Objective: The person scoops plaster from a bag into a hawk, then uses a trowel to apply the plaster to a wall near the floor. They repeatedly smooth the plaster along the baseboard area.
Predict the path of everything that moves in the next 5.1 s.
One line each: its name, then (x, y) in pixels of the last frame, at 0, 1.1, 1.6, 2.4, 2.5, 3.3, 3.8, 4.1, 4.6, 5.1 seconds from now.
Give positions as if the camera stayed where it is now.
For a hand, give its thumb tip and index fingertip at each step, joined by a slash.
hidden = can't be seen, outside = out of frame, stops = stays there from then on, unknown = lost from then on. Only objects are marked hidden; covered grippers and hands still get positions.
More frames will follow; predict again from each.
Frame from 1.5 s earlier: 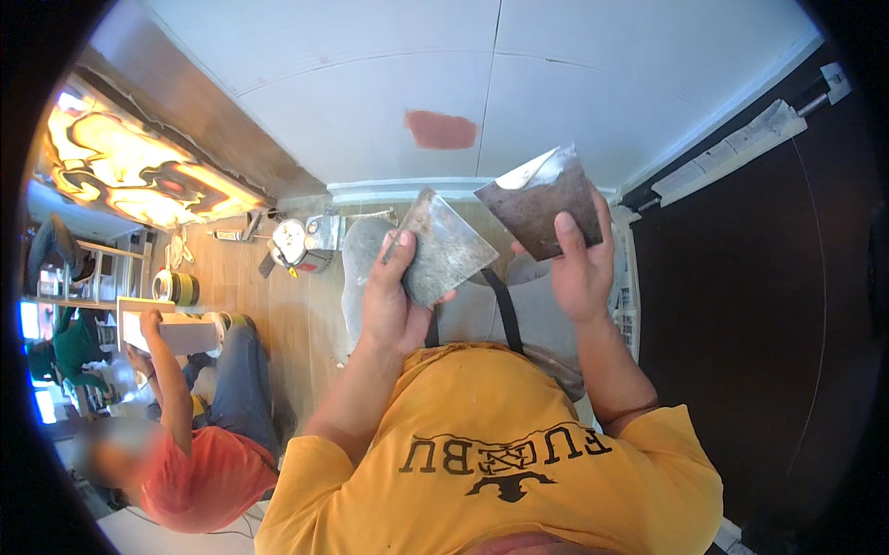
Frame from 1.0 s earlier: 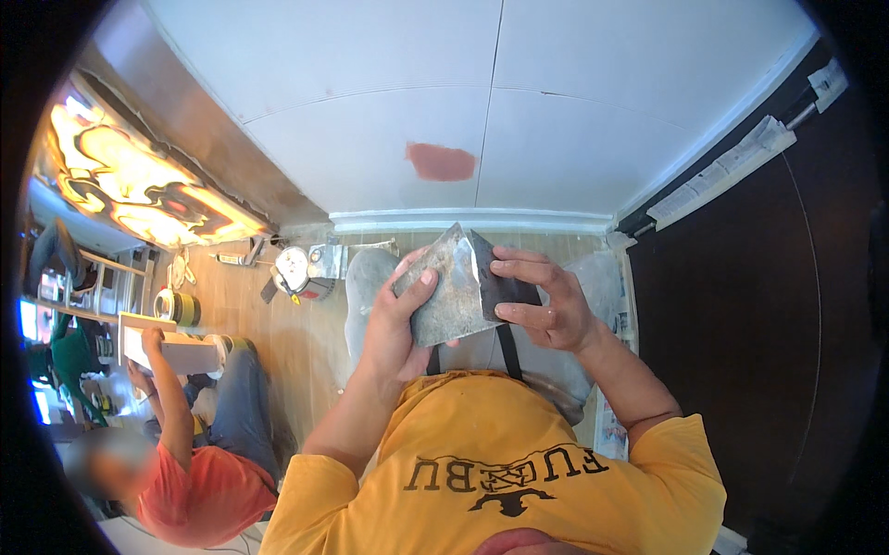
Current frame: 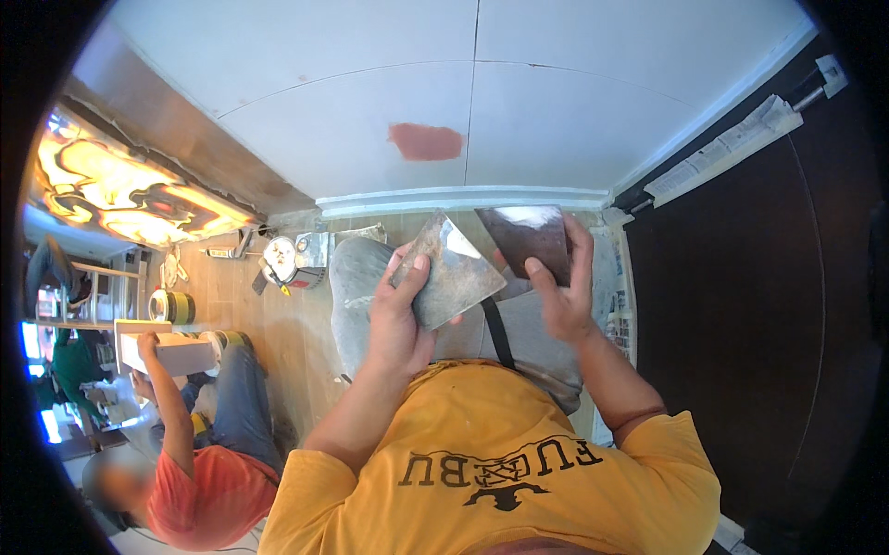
grey metal putty scraper: (450, 273) (454, 292) (446, 280) (313, 287) (311, 285) (262, 302) (250, 308) (261, 296) stops
dark metal putty scraper: (528, 241) (536, 234) (546, 234) (556, 229) (553, 225) (555, 208) (555, 208) (551, 212) (548, 209) (543, 214)
left hand: (418, 256)/(427, 245) (440, 266)/(443, 257) (435, 255)/(437, 249) (306, 262)/(318, 266) (304, 260)/(316, 268) (261, 296)/(255, 290) (255, 316)/(244, 292) (251, 273)/(261, 281) stops
right hand: (532, 265)/(544, 223) (552, 259)/(524, 247) (570, 243)/(544, 246) (564, 230)/(560, 231) (560, 227)/(557, 230) (556, 204)/(558, 205) (555, 208)/(560, 205) (552, 211)/(551, 214) (547, 203)/(550, 205) (540, 211)/(551, 212)

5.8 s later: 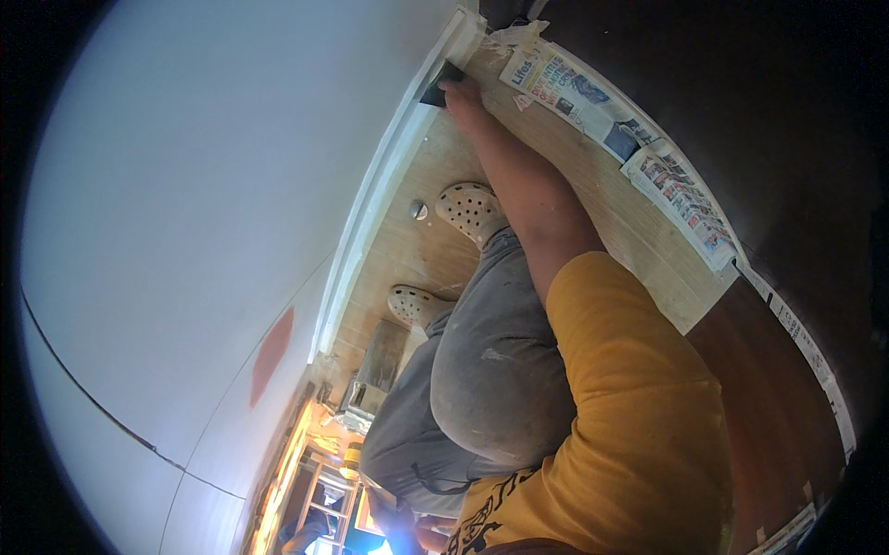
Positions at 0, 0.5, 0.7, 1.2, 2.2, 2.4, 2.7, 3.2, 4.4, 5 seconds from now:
grey metal putty scraper: (379, 491) (382, 493) (384, 497) (384, 498) (386, 495) (383, 500) (386, 500) (385, 499) (334, 334) (343, 378)
dark metal putty scraper: (442, 85) (426, 96) (434, 125) (425, 119) (414, 136) (437, 119) (429, 109) (420, 113) (403, 266) (405, 245)
left hand: (364, 493)/(371, 486) (398, 503)/(370, 486) (389, 500)/(374, 489) (369, 495)/(378, 486) (371, 497)/(378, 487) (366, 499)/(374, 489) (369, 499)/(377, 488) (367, 500)/(375, 492) (343, 354)/(322, 331) (350, 402)/(347, 388)
right hand: (437, 84)/(444, 76) (422, 106)/(428, 85) (429, 128)/(434, 109) (422, 118)/(432, 115) (407, 142)/(412, 117) (435, 126)/(440, 113) (427, 111)/(432, 104) (413, 116)/(416, 98) (420, 240)/(389, 232) (421, 225)/(393, 220)

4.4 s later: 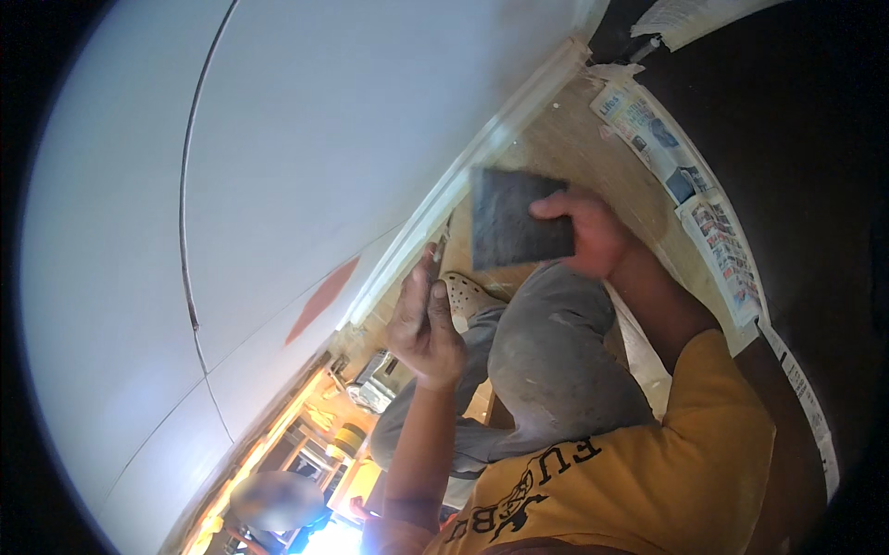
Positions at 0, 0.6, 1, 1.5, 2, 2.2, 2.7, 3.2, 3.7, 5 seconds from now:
grey metal putty scraper: (436, 261) (400, 322) (391, 471) (387, 469) (391, 472) stops
dark metal putty scraper: (517, 218) (507, 209) (536, 132) (521, 124) (516, 119) (510, 122) (509, 143) (505, 131) (495, 143) (489, 142)
left hand: (437, 283)/(426, 255) (399, 349)/(403, 333) (396, 474)/(382, 465) (395, 476)/(382, 470) (382, 478)/(385, 470) (385, 478)/(388, 471) (387, 478)/(387, 472) (382, 479)/(385, 472) (388, 476)/(393, 467) (389, 478)/(392, 470)
right hand: (539, 199)/(512, 187) (529, 195)/(500, 186) (545, 136)/(546, 134) (524, 127)/(525, 127) (510, 119)/(514, 109) (505, 126)/(509, 111) (510, 149)/(518, 136) (501, 133)/(507, 120) (487, 155)/(497, 131) (481, 143)/(488, 129)

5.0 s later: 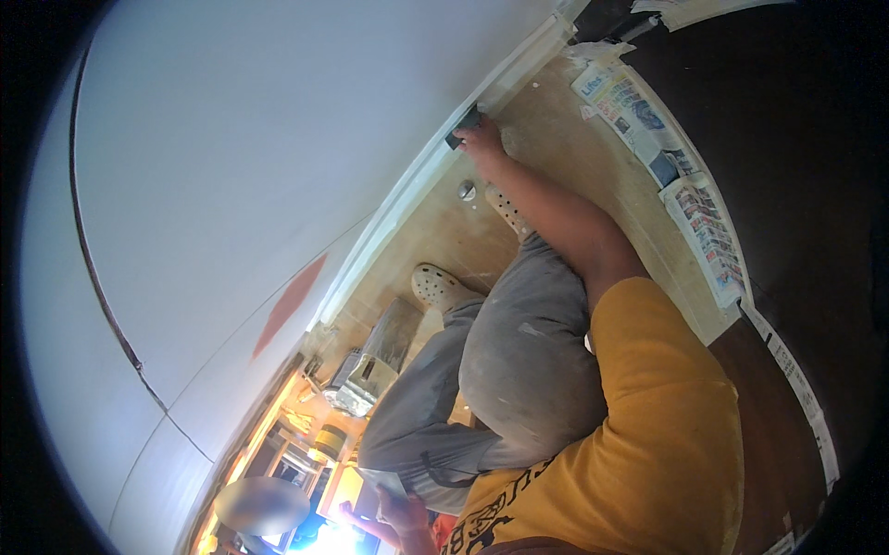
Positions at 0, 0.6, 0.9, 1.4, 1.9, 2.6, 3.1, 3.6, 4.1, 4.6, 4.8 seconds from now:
grey metal putty scraper: (385, 484) (380, 481) (377, 483) (383, 486) (376, 480) (431, 554) outside (418, 542) (372, 465) (363, 471) (364, 466)
dark metal putty scraper: (463, 128) (481, 137) (487, 121) (474, 118) (449, 178) outside outside (455, 545) (461, 200) (474, 142) (475, 135)
left hand: (377, 488)/(379, 478) (374, 484)/(372, 476) (384, 485)/(375, 478) (388, 488)/(375, 482) (371, 487)/(372, 471) outside/(394, 545) outside (420, 536)/(432, 553) (380, 474)/(368, 465) (374, 470)/(360, 457) (373, 470)/(358, 456)
right hand: (453, 128)/(461, 114) (477, 142)/(491, 128) (487, 121)/(492, 118) (470, 119)/(476, 103) (452, 193)/(450, 156) outside outside (457, 549)/(436, 540) (472, 200)/(465, 188) (476, 145)/(477, 143) (476, 138)/(477, 135)

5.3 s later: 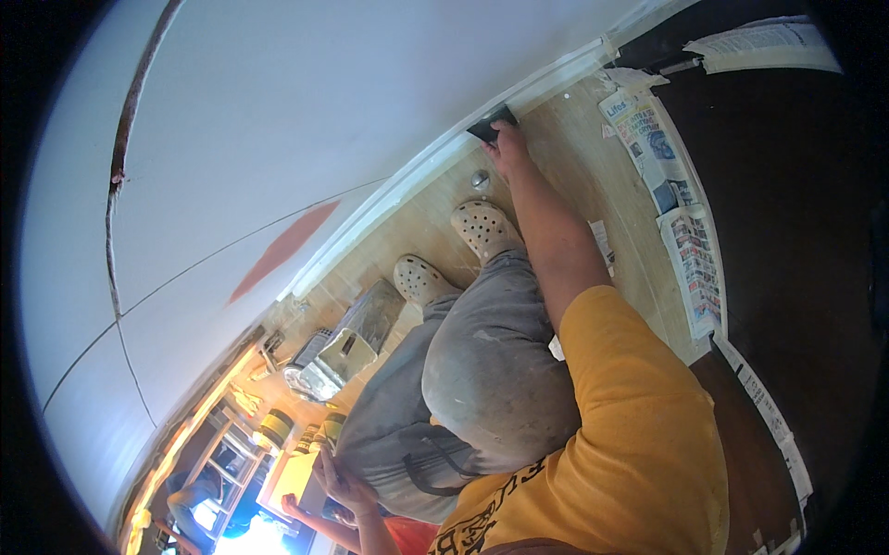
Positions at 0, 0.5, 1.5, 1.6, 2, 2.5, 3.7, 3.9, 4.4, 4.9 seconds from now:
dark metal putty scraper: (490, 123) (481, 128) (485, 131) (482, 131) (475, 131) (472, 149) (452, 146) (449, 153) (493, 136) (493, 119)
right hand: (491, 124)/(493, 121) (473, 133)/(484, 119) (484, 131)/(484, 130) (482, 129)/(482, 128) (461, 135)/(475, 122) (470, 150)/(476, 147) (435, 148)/(454, 131) (430, 173)/(445, 149) (496, 135)/(496, 137) (495, 115)/(494, 115)

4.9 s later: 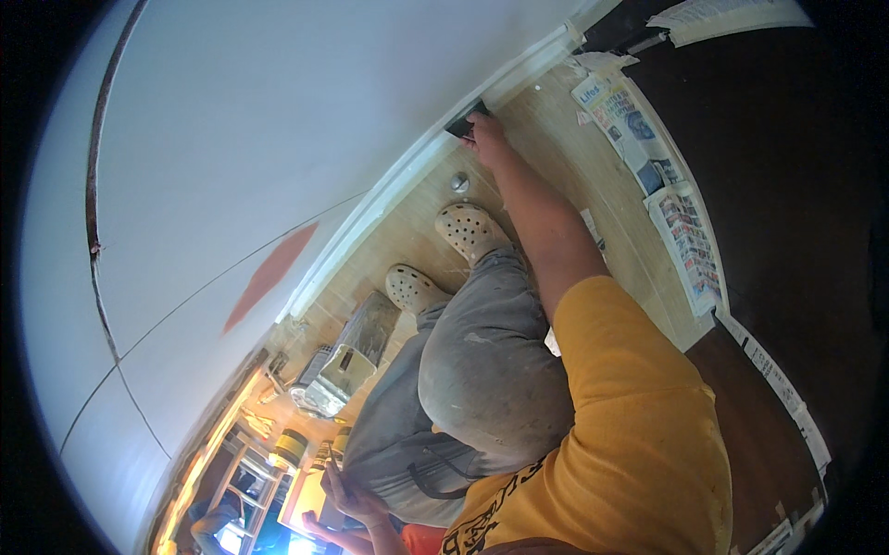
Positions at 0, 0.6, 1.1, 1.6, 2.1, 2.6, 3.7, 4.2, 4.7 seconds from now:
grey metal putty scraper: (333, 475) (334, 469) (331, 469) (334, 474) (345, 488) outside outside outside outside
dark metal putty scraper: (467, 119) (474, 139) (487, 108) (495, 89) (528, 232) outside outside outside outside
left hand: (343, 476)/(327, 461) (343, 478)/(326, 460) (340, 478)/(322, 462) (341, 481)/(324, 467) (350, 508)/(333, 484) outside outside outside outside/(424, 554)
right hand: (467, 115)/(467, 115) (473, 140)/(478, 131) (488, 105)/(488, 106) (503, 85)/(502, 84) (567, 254)/(538, 176) outside outside outside outside/(420, 554)

